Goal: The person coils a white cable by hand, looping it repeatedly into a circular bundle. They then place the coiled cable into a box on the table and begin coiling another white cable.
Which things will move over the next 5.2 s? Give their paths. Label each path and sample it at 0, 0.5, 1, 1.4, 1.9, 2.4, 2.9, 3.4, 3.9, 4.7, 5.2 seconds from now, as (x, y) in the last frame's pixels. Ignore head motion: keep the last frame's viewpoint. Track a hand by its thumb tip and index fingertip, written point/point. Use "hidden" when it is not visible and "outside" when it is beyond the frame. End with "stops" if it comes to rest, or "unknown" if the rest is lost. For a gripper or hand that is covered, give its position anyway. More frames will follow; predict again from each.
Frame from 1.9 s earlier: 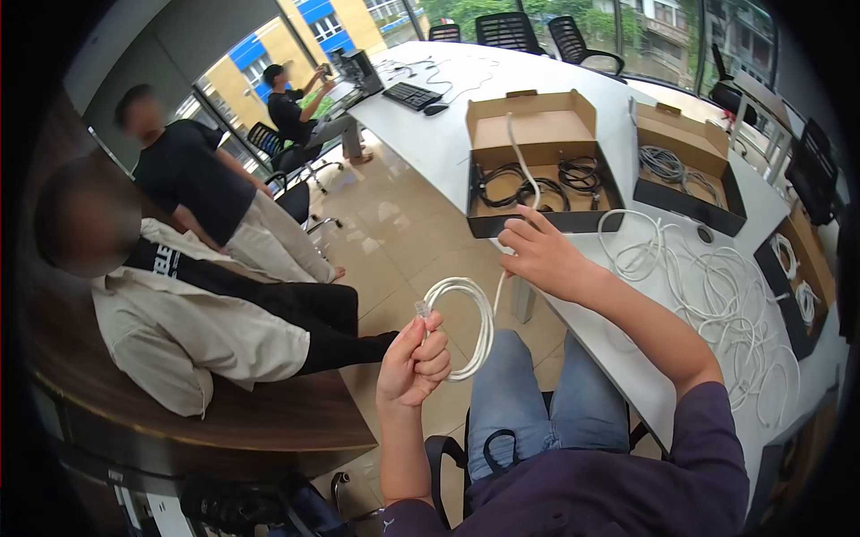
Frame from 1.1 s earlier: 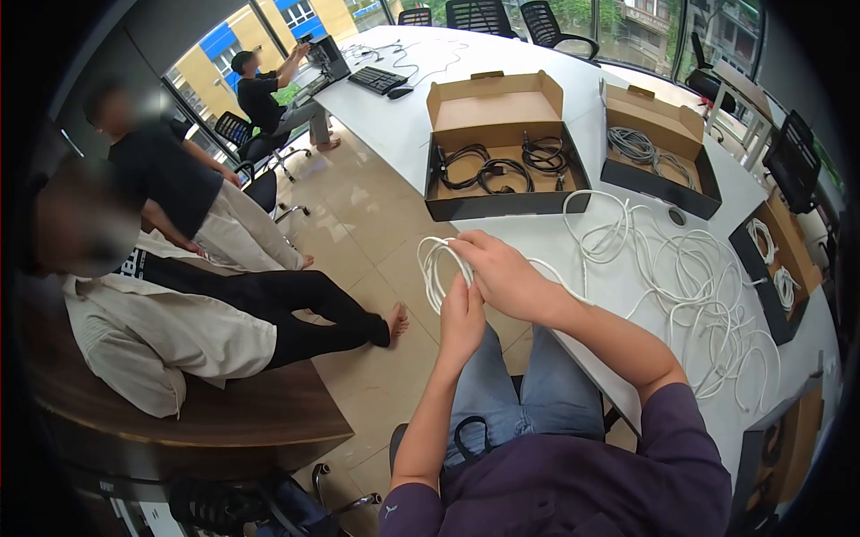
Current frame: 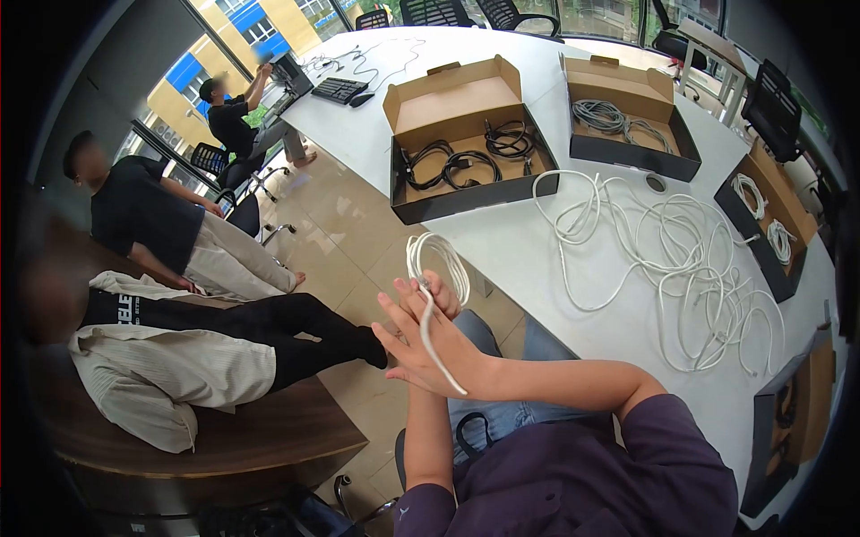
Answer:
coiled white network cable: (438, 273) (426, 261) (406, 257) (411, 247) (411, 237) (434, 231) (470, 236) (468, 228) (466, 231) (469, 233) (424, 281)
left hand: (393, 285)/(429, 288) (399, 266)/(418, 265) (375, 264)/(394, 257) (378, 256)/(382, 264) (384, 251)/(388, 249) (418, 245)/(413, 246) (458, 253)/(451, 257) (455, 242)/(448, 234) (459, 242)/(449, 246) (466, 249)/(451, 260) (415, 284)/(420, 294)
right hand: (393, 378)/(379, 330) (419, 338)/(422, 308) (449, 283)/(448, 270) (443, 254)/(454, 222) (457, 279)/(442, 225) (459, 268)/(463, 231) (468, 261)/(481, 247) (484, 248)/(487, 239) (480, 231)/(489, 235) (490, 247)/(494, 233) (436, 290)/(435, 280)

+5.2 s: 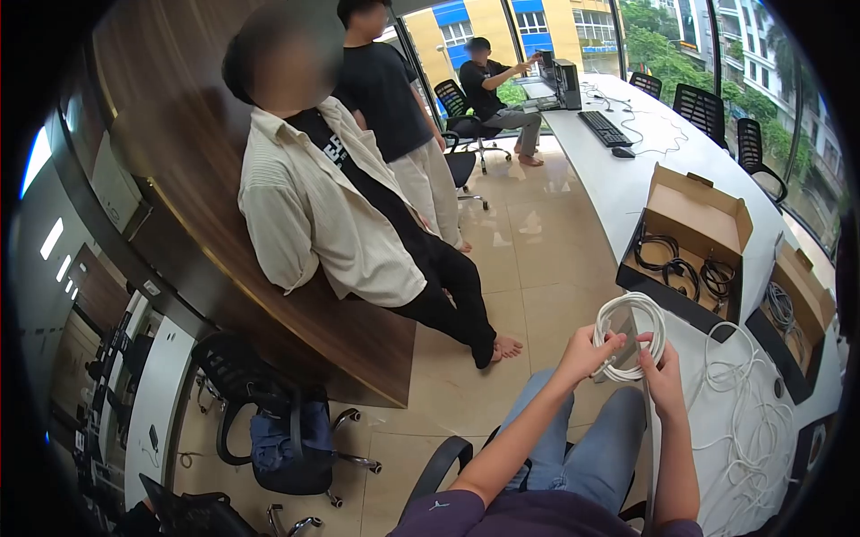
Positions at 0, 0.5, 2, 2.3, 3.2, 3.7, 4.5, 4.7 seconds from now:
coiled white network cable: (630, 336) (600, 329) (683, 320) (687, 336) (616, 320) (640, 327) (791, 377) (793, 363)
left hand: (620, 332)/(613, 342) (582, 328)/(588, 339) (667, 322)/(659, 325) (677, 354)/(667, 349) (592, 327)/(600, 338) (621, 338)/(622, 342) (670, 377)/(672, 359) (664, 377)/(667, 360)
right hand: (641, 348)/(641, 341) (589, 376)/(610, 356) (666, 344)/(657, 348) (654, 354)/(643, 362) (620, 390)/(623, 353) (646, 360)/(647, 362) (786, 410)/(782, 403) (785, 397)/(779, 392)

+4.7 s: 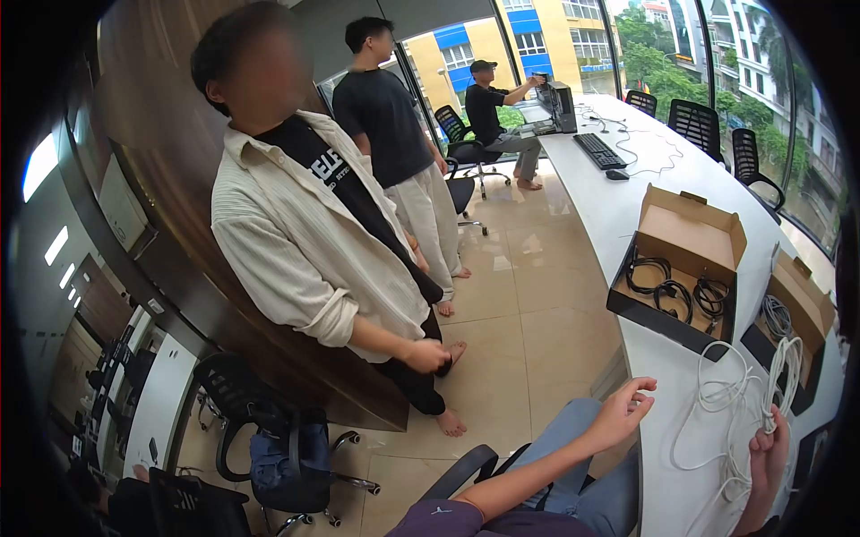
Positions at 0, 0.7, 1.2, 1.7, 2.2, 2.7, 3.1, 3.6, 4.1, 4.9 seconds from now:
coiled white network cable: (783, 380) (780, 407) hidden hidden hidden hidden hidden hidden hidden hidden
long tangled white cable: (716, 403) (716, 403) (716, 403) (716, 403) (716, 403) (707, 415) (711, 408) (657, 396) (636, 395) (695, 415)
left hand: (650, 400)/(654, 384) (663, 434)/(669, 425) (689, 460)/(698, 452) (690, 460)/(696, 455) (686, 460)/(696, 454) (652, 435)/(670, 425) (652, 423)/(671, 403) (650, 459)/(654, 424) (616, 395)/(613, 393) (660, 401)/(664, 382)
right hand: (779, 412)/(772, 407) (785, 436)/(776, 444) unknown

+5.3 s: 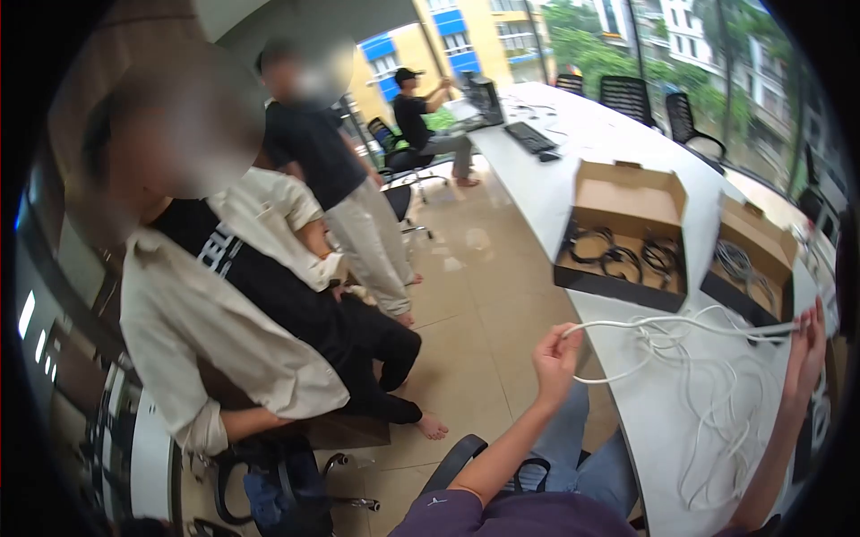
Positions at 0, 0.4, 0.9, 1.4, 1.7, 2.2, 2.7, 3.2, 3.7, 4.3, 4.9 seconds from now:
long tangled white cable: (672, 333) (696, 360) (683, 409) (645, 338) (600, 383) (579, 407) (625, 361) (598, 372) (600, 347) (629, 326) (600, 339)
left hand: (576, 332)/(578, 328) (613, 361)/(609, 361) (620, 444)/(626, 437) (597, 417)/(578, 360) (599, 376)/(558, 312) (599, 362)/(584, 323) (595, 348)/(588, 349) (555, 315)/(559, 328) (572, 294)/(577, 304) (515, 298)/(520, 303) (471, 304)/(483, 303)

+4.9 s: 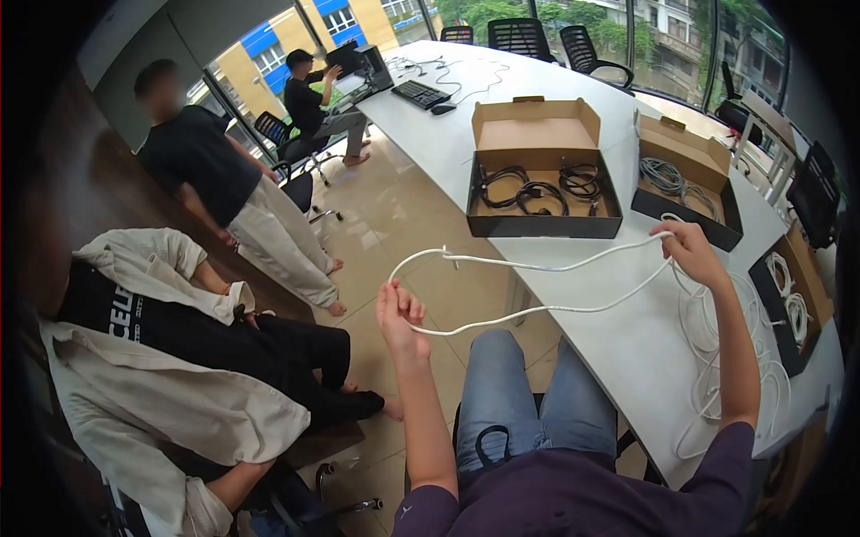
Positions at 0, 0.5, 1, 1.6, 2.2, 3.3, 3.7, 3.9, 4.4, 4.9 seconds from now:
long tangled white cable: (537, 282) (498, 312) (535, 296) (560, 258) (629, 290) (519, 279) (508, 293) (478, 305) (451, 310) (451, 309)
left hand: (385, 285)/(397, 280) (437, 274)/(453, 257) (500, 292)/(514, 276) (379, 307)/(400, 297) (434, 277)/(426, 250) (582, 312)/(562, 286) (564, 301)/(561, 292) (500, 282)/(532, 288) (228, 345)/(273, 331) (205, 342)/(227, 330)
right hand: (664, 239)/(657, 239) (601, 345)/(573, 316) (524, 264)/(505, 263) (635, 165)/(649, 171) (688, 192)/(697, 216) (539, 290)/(495, 251) (548, 263)/(504, 226) (537, 331)/(516, 282) (642, 274)/(629, 263) (708, 269)/(706, 208)

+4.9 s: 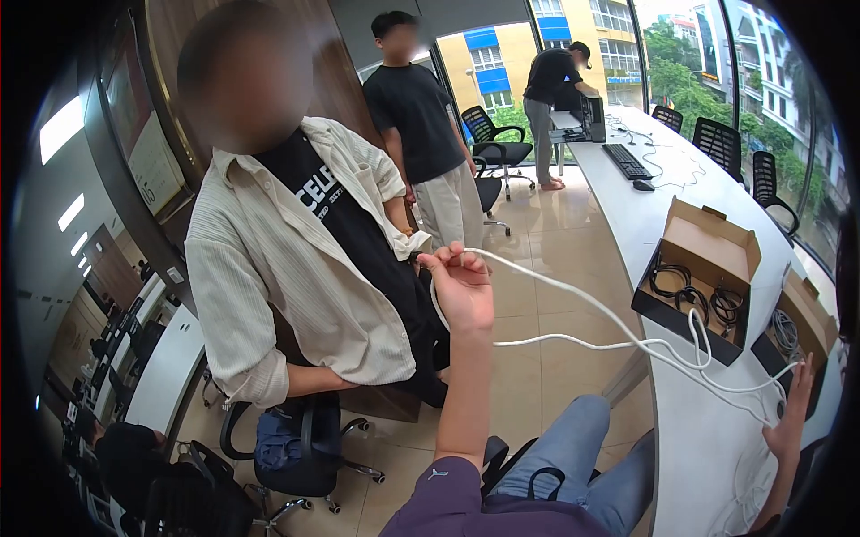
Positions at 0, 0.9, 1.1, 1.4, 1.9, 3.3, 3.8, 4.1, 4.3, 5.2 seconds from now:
long tangled white cable: (632, 338) (716, 392) (739, 413) (747, 405) (741, 393) (688, 388) (712, 364) (660, 345) (654, 351) (686, 385)
left hand: (421, 256)/(450, 259) (746, 431)/(766, 401) (745, 416)/(751, 401) (743, 389)/(754, 377) (668, 284)/(666, 282) (693, 413)/(698, 409) (697, 375)/(703, 371) (636, 320)/(640, 314) (556, 287)/(561, 283) (712, 409)/(710, 407)
right hand: (781, 416)/(802, 360) (762, 412)/(763, 411) (751, 418)/(751, 416) (750, 421)/(746, 424) (758, 452)/(759, 451) (756, 465)/(748, 416) (763, 390)/(774, 363) (730, 401)/(729, 381) (749, 404)/(748, 392) (759, 434)/(763, 395)

